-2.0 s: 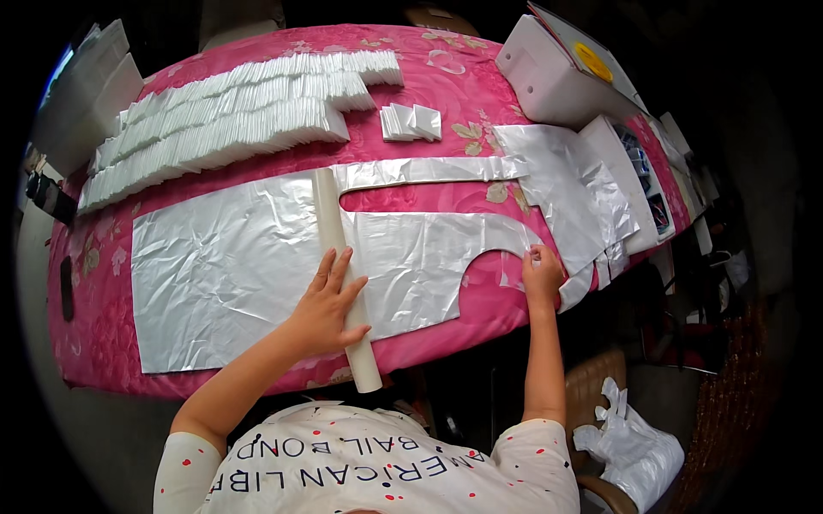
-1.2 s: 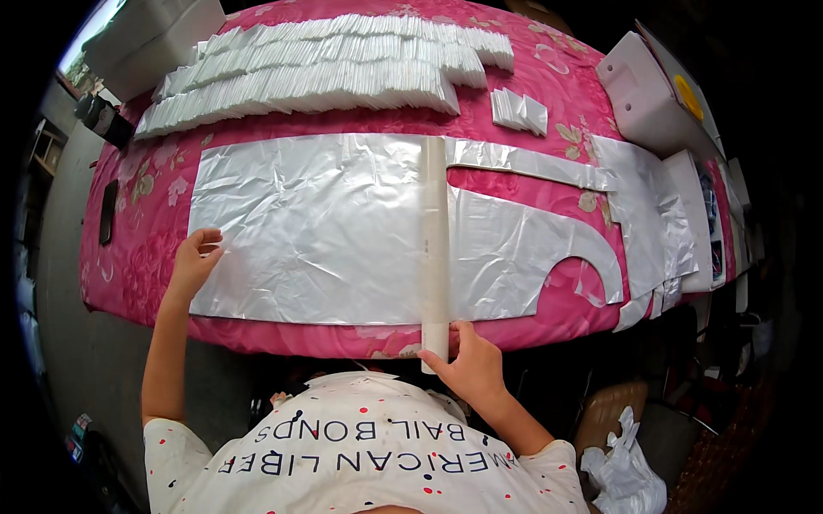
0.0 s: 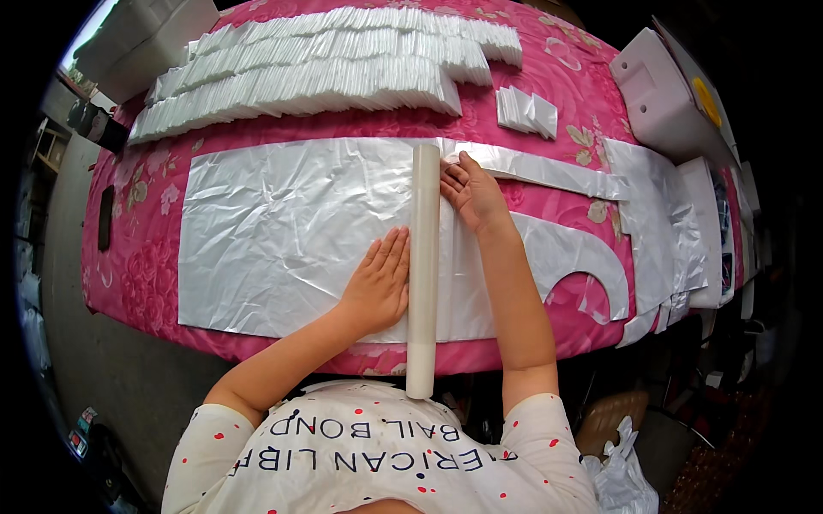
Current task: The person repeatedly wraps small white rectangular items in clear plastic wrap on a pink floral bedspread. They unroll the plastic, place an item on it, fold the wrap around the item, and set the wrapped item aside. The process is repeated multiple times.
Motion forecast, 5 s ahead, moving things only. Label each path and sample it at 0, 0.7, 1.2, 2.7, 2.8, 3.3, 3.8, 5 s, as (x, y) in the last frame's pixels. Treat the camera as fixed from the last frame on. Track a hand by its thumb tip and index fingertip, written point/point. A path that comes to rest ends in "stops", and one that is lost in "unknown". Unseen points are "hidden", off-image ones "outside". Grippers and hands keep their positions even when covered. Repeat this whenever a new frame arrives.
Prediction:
cream plastic rolling tube: (424, 270) (424, 270) (424, 270) (268, 262) (264, 262) (210, 250) (251, 239) (310, 326)
thin white plastic apron: (360, 234) (341, 240) (342, 228) (268, 250) (264, 248) (217, 237) (251, 215) (323, 302)
left hand: (405, 283)/(407, 239) (405, 283)/(407, 239) (413, 278)/(416, 237) (198, 304)/(204, 290) (210, 326)/(213, 310) (229, 338)/(192, 316) (234, 343)/(288, 327) (286, 393)/(302, 380)
right hand: (465, 151)/(450, 158) (425, 101)/(402, 80) (232, 292)/(227, 240) (288, 282)/(270, 251) (280, 277)/(259, 247) (188, 237)/(188, 194) (214, 203)/(228, 184) (369, 238)/(371, 211)

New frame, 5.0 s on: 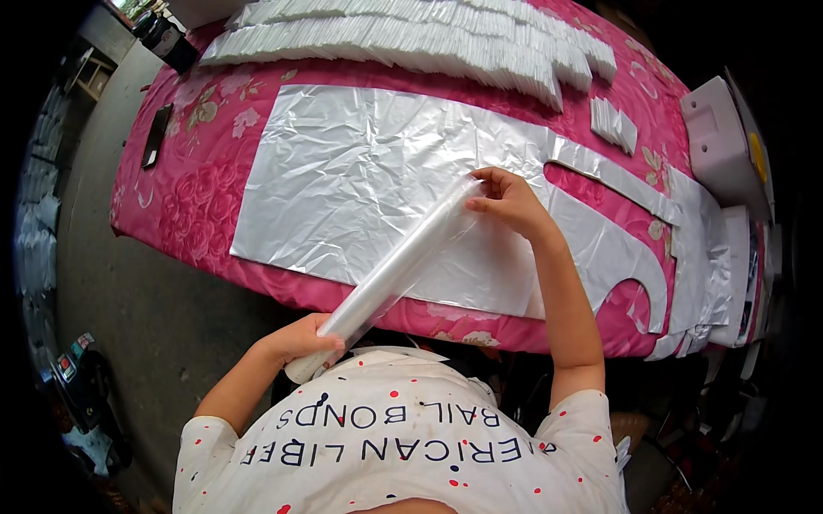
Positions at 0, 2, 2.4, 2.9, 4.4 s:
cream plastic rolling tube: (383, 280) (387, 337) (439, 254) (443, 254) (490, 142)
thin white plastic apron: (405, 257) (486, 213) (467, 204) (470, 202) (453, 228)
left hand: (345, 346)/(356, 336) (290, 366)/(310, 346) (411, 287)/(427, 263) (406, 343)/(435, 290) (419, 330)/(448, 299)
right hand: (468, 202)/(469, 179) (557, 151)/(555, 159) (510, 141)/(509, 148) (519, 129)/(515, 136) (492, 158)/(486, 126)

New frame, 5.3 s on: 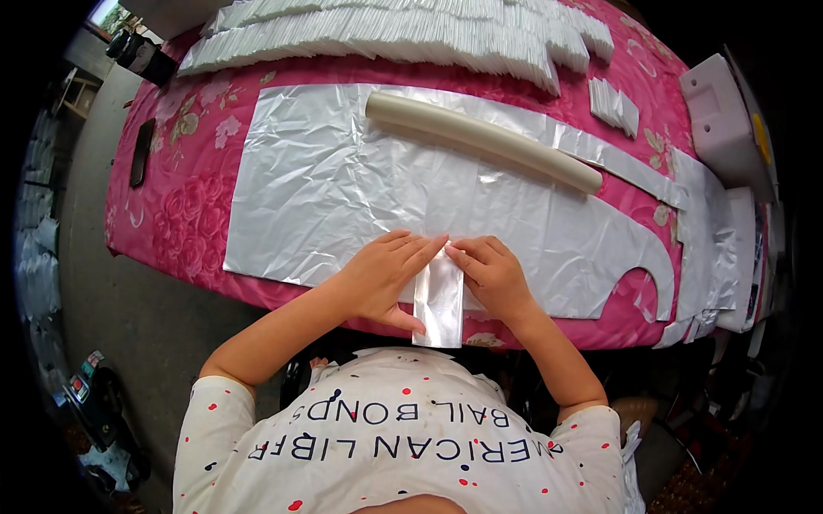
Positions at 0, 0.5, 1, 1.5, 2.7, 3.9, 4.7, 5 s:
cream plastic rolling tube: (486, 137) (486, 137) (486, 137) (486, 137) (486, 137) (486, 137) (475, 155) (474, 212)
thin white plastic apron: (438, 290) (457, 191) (455, 204) (444, 269) (455, 217) (640, 112) (632, 116) (632, 116)
left hand: (428, 330)/(444, 235) (444, 286)/(452, 227) (430, 245)/(447, 210) (415, 284)/(437, 261) (471, 263)/(454, 186) (424, 283)/(430, 225) (459, 285)/(463, 225) (485, 281)/(489, 220)
right hand: (463, 267)/(450, 249) (464, 222)/(467, 233) (473, 229)/(460, 200) (461, 267)/(450, 255) (461, 229)/(471, 232) (644, 137)/(649, 131) (544, 212)/(546, 175) (512, 293)/(515, 254)

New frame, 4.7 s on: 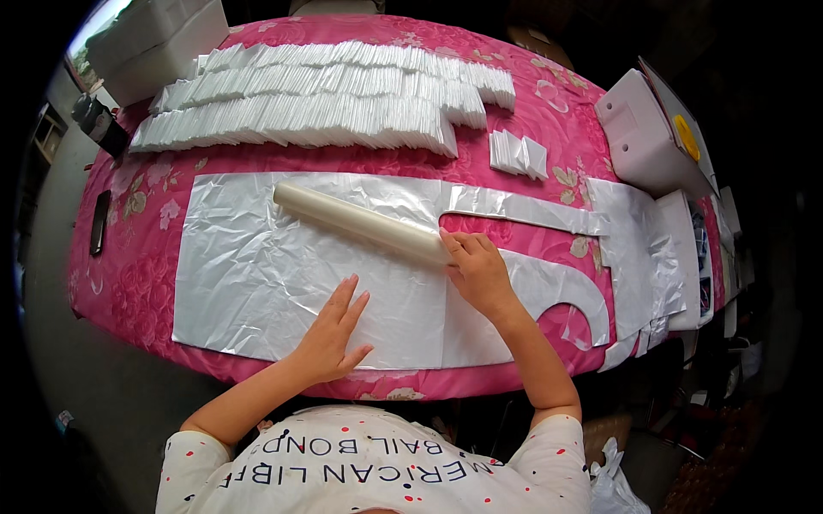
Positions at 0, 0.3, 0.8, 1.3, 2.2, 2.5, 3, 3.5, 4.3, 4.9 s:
cream plastic rolling tube: (375, 229) (377, 281) (416, 306) (424, 306) (423, 308) (420, 310) (421, 306) (421, 306) (421, 308) (261, 294)
thin white plastic apron: (366, 272) (366, 272) (372, 273) (392, 289) (355, 270) (355, 270) (354, 269) (354, 259) (365, 290) (270, 272)
left hand: (371, 348)/(367, 294) (397, 341)/(391, 287) (425, 367)/(440, 325) (429, 344)/(430, 310) (398, 317)/(407, 277) (400, 321)/(403, 277) (402, 322)/(404, 278) (406, 320)/(408, 278) (383, 189)/(408, 208) (149, 267)/(175, 254)
right hand: (448, 270)/(444, 237) (425, 349)/(423, 313) (584, 300)/(590, 290) (443, 342)/(446, 330) (407, 398)/(431, 393) (419, 303)/(430, 325) (546, 188)/(538, 176) (268, 243)/(271, 221) (431, 330)/(430, 292) (242, 398)/(217, 373)

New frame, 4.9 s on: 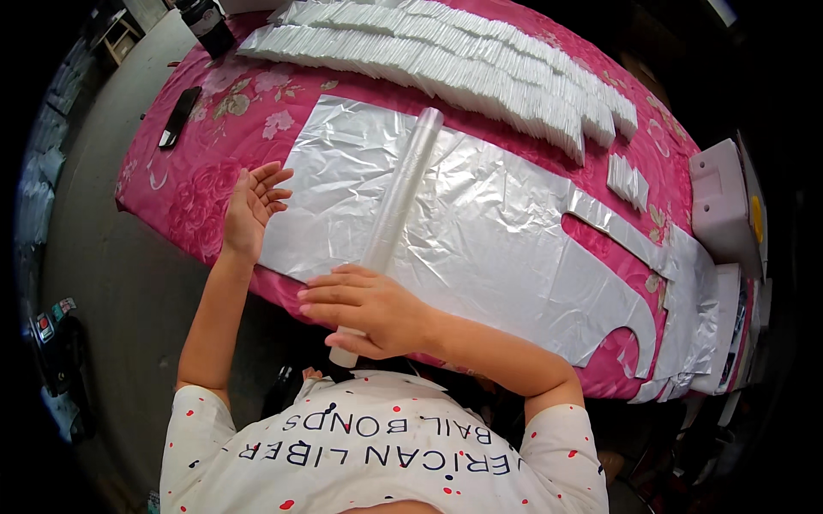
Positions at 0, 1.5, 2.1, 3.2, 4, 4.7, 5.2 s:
cream plastic rolling tube: (388, 234) (409, 293) (403, 308) (448, 279) (450, 277) (462, 285) (501, 186)
thin white plastic apron: (395, 215) (429, 270) (422, 290) (482, 248) (476, 247) (472, 255) (462, 278)
left hand: (245, 171)/(279, 166) (368, 337)/(371, 344) (363, 360)/(365, 357) (423, 305)/(444, 284) (432, 381)/(453, 331) (430, 360)/(459, 332) (416, 363)/(448, 342)
right hand: (331, 341)/(307, 307) (499, 190)/(496, 184) (496, 227)/(496, 233) (540, 198)/(538, 204) (477, 310)/(481, 276) (498, 306)/(492, 279) (521, 236)/(513, 211)

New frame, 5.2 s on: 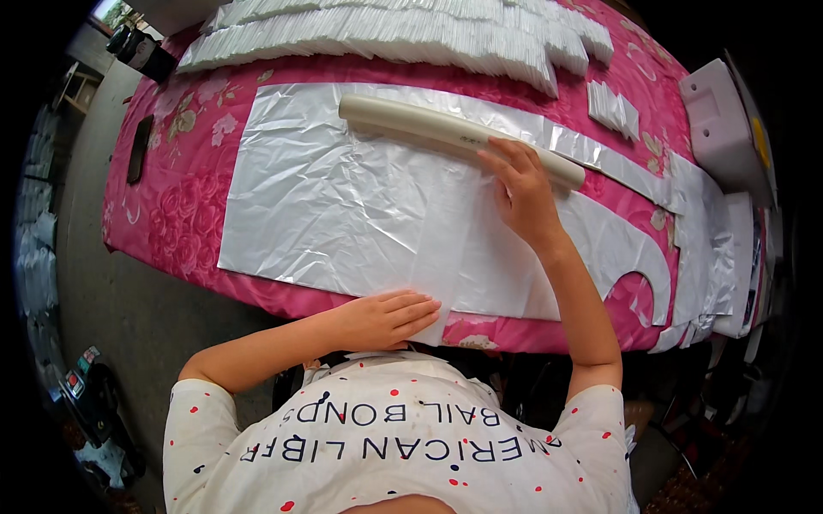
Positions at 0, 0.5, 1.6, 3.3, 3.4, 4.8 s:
thin white plastic apron: (442, 242) (432, 300) (453, 213) (446, 223) (446, 223) (358, 324)
left hand: (406, 340)/(436, 314) (407, 349)/(428, 300) (437, 276)/(446, 222) (457, 268)/(441, 198) (459, 268)/(442, 197) (352, 334)/(355, 322)
right hand: (498, 186)/(482, 160) (457, 288)/(441, 262) (462, 241)/(468, 200) (450, 226)/(455, 242) (450, 226)/(455, 242) (370, 324)/(366, 309)

